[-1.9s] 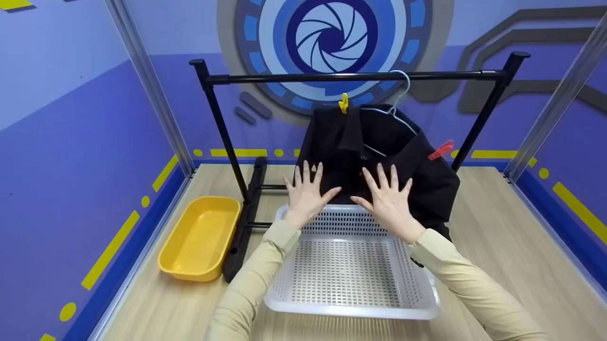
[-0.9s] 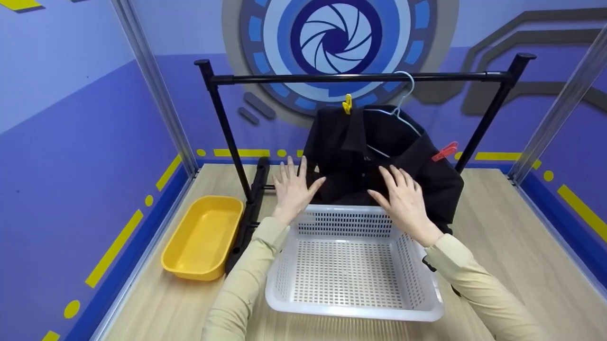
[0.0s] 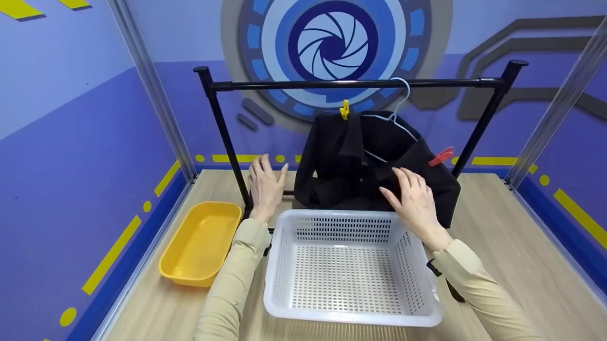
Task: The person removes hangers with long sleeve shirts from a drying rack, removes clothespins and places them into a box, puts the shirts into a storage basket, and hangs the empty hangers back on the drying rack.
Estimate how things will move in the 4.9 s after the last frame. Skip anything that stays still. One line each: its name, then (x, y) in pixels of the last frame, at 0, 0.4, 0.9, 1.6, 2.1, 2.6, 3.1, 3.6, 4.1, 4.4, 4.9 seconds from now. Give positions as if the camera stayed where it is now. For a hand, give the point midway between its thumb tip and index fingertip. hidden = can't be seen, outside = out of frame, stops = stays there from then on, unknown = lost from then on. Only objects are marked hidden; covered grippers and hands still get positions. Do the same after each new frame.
left hand: (281, 163) (262, 160) (242, 160) (236, 154) stops
right hand: (391, 183) (404, 180) (418, 177) (443, 171) (447, 170) (444, 174) (435, 177) (436, 176) (443, 171) (445, 170) (450, 166)

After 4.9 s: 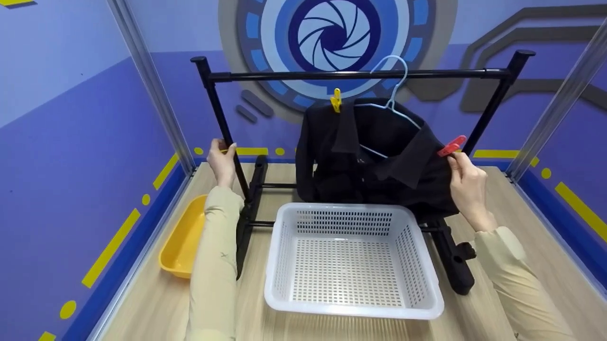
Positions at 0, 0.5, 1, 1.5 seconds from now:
yellow clothespin: (336, 100) (330, 106) (321, 112) (317, 108)

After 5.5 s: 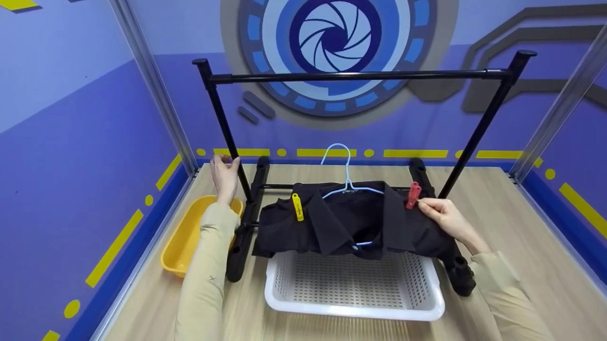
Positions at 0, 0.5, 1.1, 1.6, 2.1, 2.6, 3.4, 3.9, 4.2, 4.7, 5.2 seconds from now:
left hand: (239, 162) (249, 166) (268, 169) (284, 178) (298, 189) (299, 195) (304, 202) (304, 204) (302, 201) (299, 195) (295, 193)

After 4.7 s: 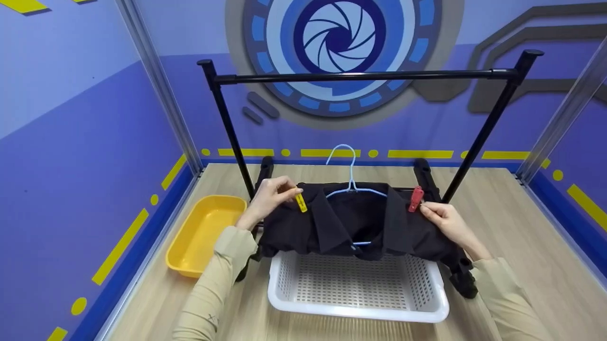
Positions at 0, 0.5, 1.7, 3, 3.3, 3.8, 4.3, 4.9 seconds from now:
yellow clothespin: (301, 201) (296, 197) (289, 188) (250, 189) (243, 190) (231, 197) (223, 205) hidden
left hand: (302, 195) (299, 193) (294, 187) (256, 188) (250, 190) (240, 201) (234, 214) (231, 220)

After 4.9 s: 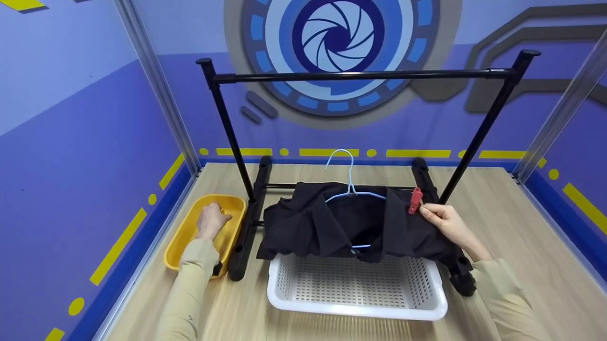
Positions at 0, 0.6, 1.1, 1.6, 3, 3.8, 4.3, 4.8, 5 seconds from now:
left hand: (230, 220) (232, 228) (234, 233) (234, 234) (240, 224) (254, 209) (269, 194) (279, 180) (285, 180)

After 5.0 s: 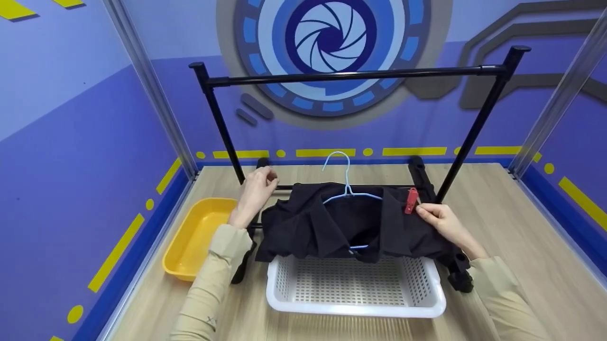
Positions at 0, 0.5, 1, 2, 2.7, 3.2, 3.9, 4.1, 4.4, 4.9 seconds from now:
light blue hanger: (349, 193) (349, 193) (348, 193) (349, 193) (347, 181) (347, 193) stops
left hand: (281, 182) (296, 180) (313, 177) (353, 179) (389, 188) (403, 195) (415, 200) stops

